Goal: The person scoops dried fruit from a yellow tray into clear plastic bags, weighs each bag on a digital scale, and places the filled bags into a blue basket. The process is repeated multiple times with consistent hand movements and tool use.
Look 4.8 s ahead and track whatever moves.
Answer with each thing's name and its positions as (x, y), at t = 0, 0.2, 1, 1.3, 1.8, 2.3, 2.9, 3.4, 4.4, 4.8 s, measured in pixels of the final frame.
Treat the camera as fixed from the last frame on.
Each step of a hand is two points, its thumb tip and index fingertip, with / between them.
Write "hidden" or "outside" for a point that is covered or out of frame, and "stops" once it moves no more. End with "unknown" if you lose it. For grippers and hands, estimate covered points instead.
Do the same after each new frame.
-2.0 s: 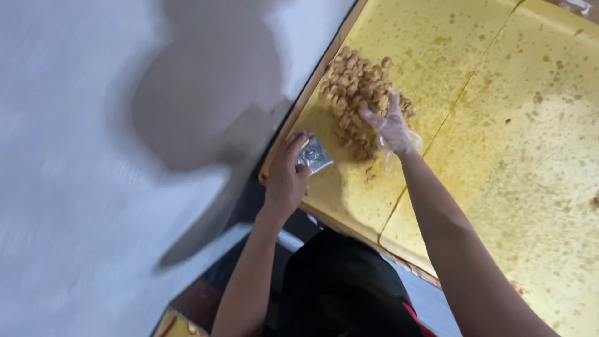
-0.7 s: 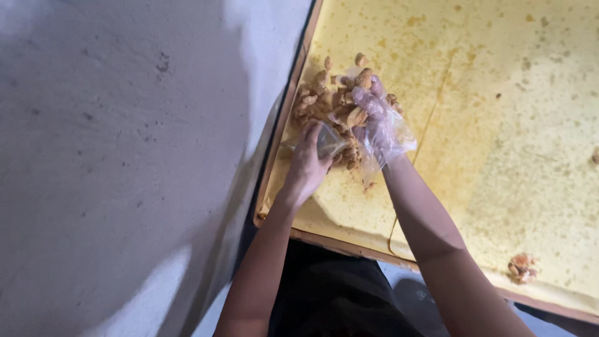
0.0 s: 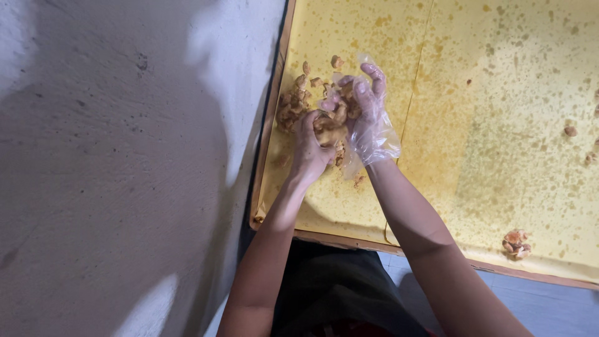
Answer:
clear plastic pouch: (329, 131) (326, 126) (297, 144) (294, 146) (332, 129) (344, 126) (316, 154) (306, 180) (327, 150) (332, 149)
handful of dried fruit: (344, 105) (327, 125) (325, 105) (317, 116) (359, 95) (345, 125) hidden hidden hidden hidden
left hand: (333, 149)/(317, 111) (331, 144)/(316, 109) (291, 157)/(285, 129) (288, 148)/(280, 133) (334, 146)/(319, 108) (358, 143)/(331, 109) (312, 161)/(309, 137) (292, 192)/(295, 160) (328, 165)/(318, 131) (327, 158)/(324, 128)
right hand: (358, 85)/(364, 68) (346, 87)/(343, 74) (321, 124)/(322, 94) (316, 134)/(310, 104) (378, 88)/(363, 75) (370, 84)/(373, 76) (373, 92)/(359, 97) (291, 162)/(281, 124) (339, 119)/(334, 117) (417, 98)/(398, 90)

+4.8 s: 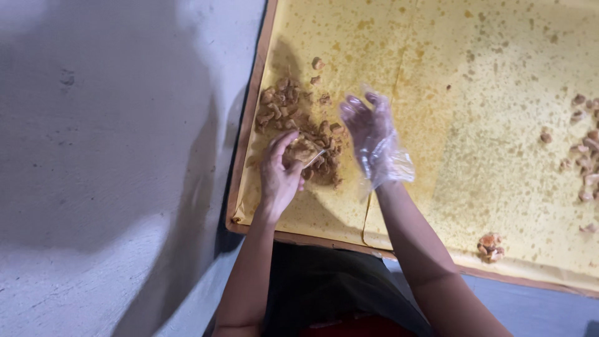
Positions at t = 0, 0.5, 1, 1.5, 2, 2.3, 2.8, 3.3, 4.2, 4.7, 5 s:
clear plastic pouch: (303, 153) (298, 156) (314, 152) (319, 166) (344, 167) (350, 167) (320, 128) (345, 149) outside outside outside
left hand: (298, 161)/(296, 132) (293, 160)/(298, 125) (304, 164)/(312, 132) (313, 172)/(325, 141) (330, 174)/(349, 151) (336, 170)/(353, 148) (311, 131)/(323, 104) (337, 155)/(357, 138) outside outside outside
right hand: (381, 106)/(366, 96) (352, 199)/(355, 187) (313, 172)/(321, 159) (336, 179)/(343, 173) (381, 171)/(383, 155) (406, 165)/(405, 158) (330, 154)/(336, 143) (364, 170)/(372, 155) outside outside outside

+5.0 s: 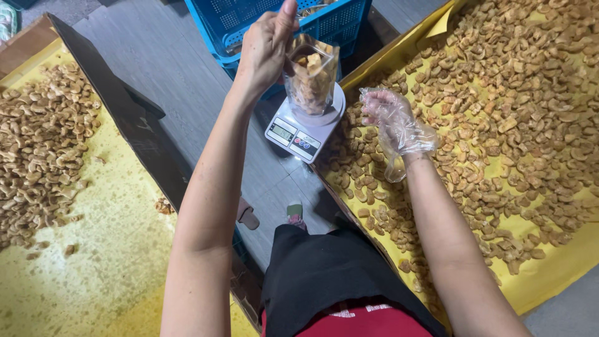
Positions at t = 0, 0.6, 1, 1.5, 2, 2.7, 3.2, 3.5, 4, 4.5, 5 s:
clear plastic pouch: (311, 77) (316, 78) (317, 83) (321, 168) (320, 181) (365, 193) (385, 198) (389, 201) (388, 197) (395, 200) (379, 196)
left hand: (296, 20)/(294, 32) (313, 93)/(304, 56) (310, 60)/(302, 54) (320, 119)/(309, 121) (315, 150)/(311, 145) (376, 160)/(378, 155) (404, 141)/(405, 145) (410, 154)/(408, 153) (409, 108)/(403, 102) (411, 173)/(395, 169) (401, 161)/(397, 154)
right hand: (370, 106)/(370, 95) (370, 107)/(370, 98) (365, 99)/(363, 91) (338, 129)/(329, 111) (334, 150)/(321, 131) (389, 171)/(386, 143) (414, 184)/(413, 154) (425, 184)/(418, 162) (426, 187)/(421, 158) (427, 190)/(421, 161) (409, 167)/(408, 160)

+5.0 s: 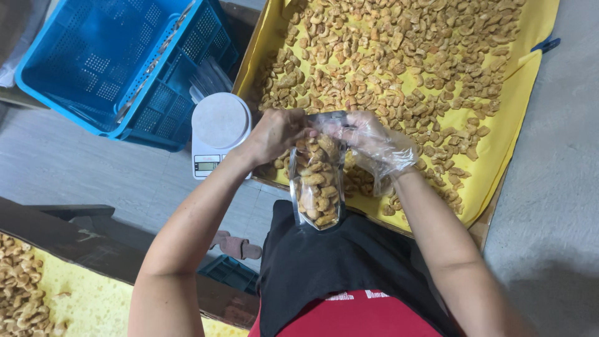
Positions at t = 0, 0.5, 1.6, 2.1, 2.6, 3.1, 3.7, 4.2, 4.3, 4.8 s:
clear plastic pouch: (318, 172) (293, 178) (289, 185) (284, 189) (247, 176) (48, 26) (143, 109) (124, 101) stops
left hand: (314, 132)/(309, 128) (310, 130)/(306, 125) (270, 148)/(268, 141) (252, 165)/(246, 162) (217, 163)/(211, 146) (48, 43)/(42, 15) (144, 121)/(137, 97) (214, 93)/(213, 106) (221, 96)/(214, 103) (204, 98)/(205, 103)
right hand: (327, 133)/(325, 125) (314, 133)/(312, 132) (324, 124)/(304, 120) (281, 146)/(277, 143) (234, 142)/(229, 137) outside (224, 53)/(229, 57) (232, 59)/(234, 61) (234, 61)/(235, 63) (235, 69)/(240, 66)

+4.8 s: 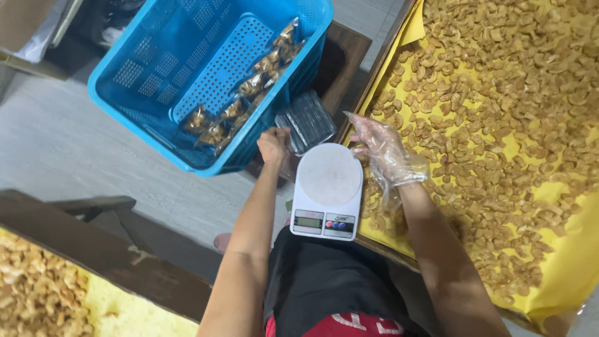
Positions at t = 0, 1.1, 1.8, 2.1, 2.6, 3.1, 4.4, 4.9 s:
clear plastic pouch: (286, 139) (311, 331) outside outside outside outside outside outside
left hand: (285, 128)/(283, 132) outside/(291, 336) outside outside outside outside outside outside
right hand: (360, 127)/(356, 117) (243, 336)/(216, 333) outside outside outside outside outside outside

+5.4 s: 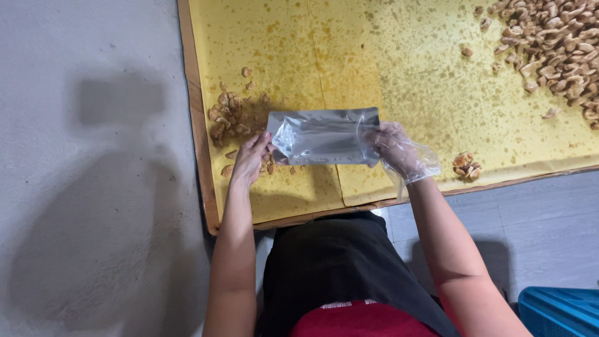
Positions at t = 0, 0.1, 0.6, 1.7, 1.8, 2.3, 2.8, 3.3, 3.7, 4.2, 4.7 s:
clear plastic pouch: (323, 137) (319, 133) (247, 96) (201, 111) (212, 121) (251, 133) (224, 172) (224, 171) (236, 126) (259, 106) (236, 97)
handful of dried fruit: hidden hidden hidden hidden hidden (203, 99) (216, 114) (230, 140) (251, 89) (259, 105) (233, 97)
left hand: (267, 135)/(274, 137) (270, 134)/(274, 133) (223, 99)/(238, 78) (188, 122)/(188, 96) (200, 135)/(200, 112) (257, 149)/(240, 122) (222, 185)/(210, 162) (216, 185)/(207, 164) (237, 138)/(226, 114) (273, 117)/(245, 88) (231, 103)/(225, 81)
right hand: (365, 137)/(361, 140) (362, 132)/(356, 137) (261, 90)/(251, 71) (252, 175)/(239, 168) (253, 156)/(244, 148) (244, 101)/(249, 100) (220, 126)/(212, 103) (226, 154)/(222, 140) (258, 74)/(254, 78) (263, 54)/(263, 67) (260, 170)/(256, 166)

